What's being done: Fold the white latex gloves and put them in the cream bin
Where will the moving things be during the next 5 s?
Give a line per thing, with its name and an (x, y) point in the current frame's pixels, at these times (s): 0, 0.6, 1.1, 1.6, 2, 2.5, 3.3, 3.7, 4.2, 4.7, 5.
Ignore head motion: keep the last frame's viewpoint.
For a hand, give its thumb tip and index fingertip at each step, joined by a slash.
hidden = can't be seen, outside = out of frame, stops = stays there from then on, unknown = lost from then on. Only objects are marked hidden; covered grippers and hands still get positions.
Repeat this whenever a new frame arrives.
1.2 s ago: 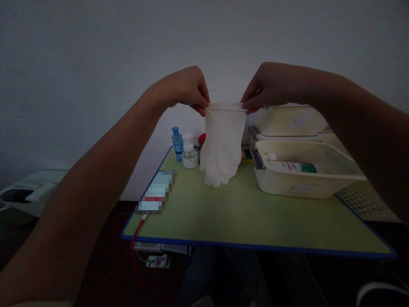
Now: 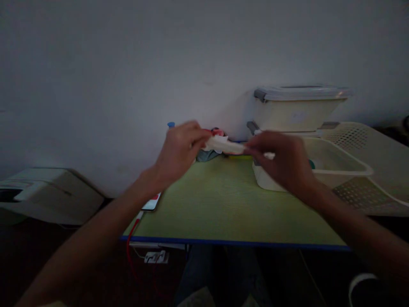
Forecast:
white latex gloves: (224, 146) (215, 191) (217, 199) stops
left hand: (205, 140)/(212, 141) (199, 227)/(212, 226) (203, 237)/(207, 240) (227, 217)/(231, 208) (240, 239)/(245, 212) stops
right hand: (246, 150)/(240, 151) (243, 222)/(232, 226) (241, 233)/(233, 236) (229, 180)/(225, 183) (200, 191)/(193, 181) (200, 179)/(193, 174) (200, 175)/(197, 176) (202, 175)/(198, 178) (200, 172)/(198, 173) stops

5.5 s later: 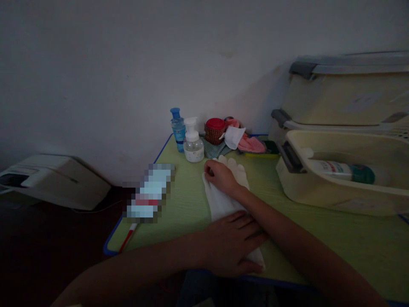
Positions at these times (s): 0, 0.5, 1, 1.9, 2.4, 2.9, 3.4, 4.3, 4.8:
right hand: (207, 173)/(206, 173) (209, 173)/(203, 170) (214, 166)/(210, 162) (216, 158)/(212, 159) (213, 161)/(209, 161) (215, 161)/(212, 162) (215, 161)/(214, 159) (215, 159)/(213, 160) (218, 158)/(214, 161)

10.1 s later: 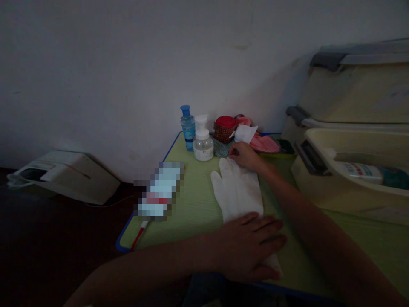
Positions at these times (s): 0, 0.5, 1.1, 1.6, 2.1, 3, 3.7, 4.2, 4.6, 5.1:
right hand: (231, 155)/(230, 156) (240, 155)/(236, 157) (235, 156)/(232, 157) (236, 153)/(229, 153) (234, 154)/(229, 156) (243, 157)/(239, 156) (246, 157)/(240, 158) (243, 154)/(238, 156) (245, 157)/(239, 158) (252, 165)/(251, 165)

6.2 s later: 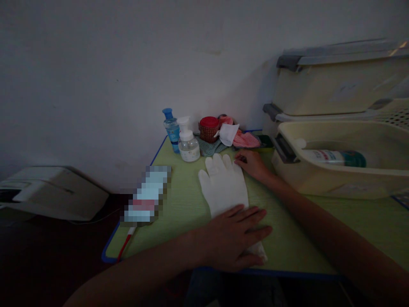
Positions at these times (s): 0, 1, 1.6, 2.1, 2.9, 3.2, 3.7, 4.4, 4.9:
right hand: (236, 161)/(235, 161) (238, 159)/(235, 163) (239, 158)/(236, 162) (217, 156)/(220, 157) (222, 154)/(221, 156) (222, 156)/(222, 158) (218, 159)/(214, 162) (213, 158)/(211, 159) (214, 157)/(211, 159)

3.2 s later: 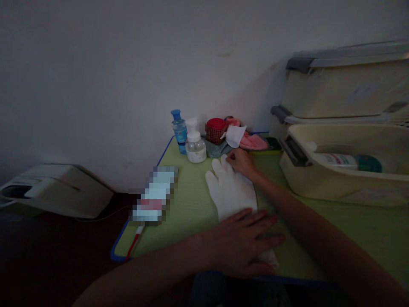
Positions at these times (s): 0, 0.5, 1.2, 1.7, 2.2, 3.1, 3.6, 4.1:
right hand: (229, 158)/(228, 160) (224, 161)/(221, 164) (219, 159)/(218, 161) (221, 159)/(217, 160) (218, 159)/(217, 161) (212, 183)/(208, 169) (213, 187)/(205, 178) (213, 194)/(203, 180)

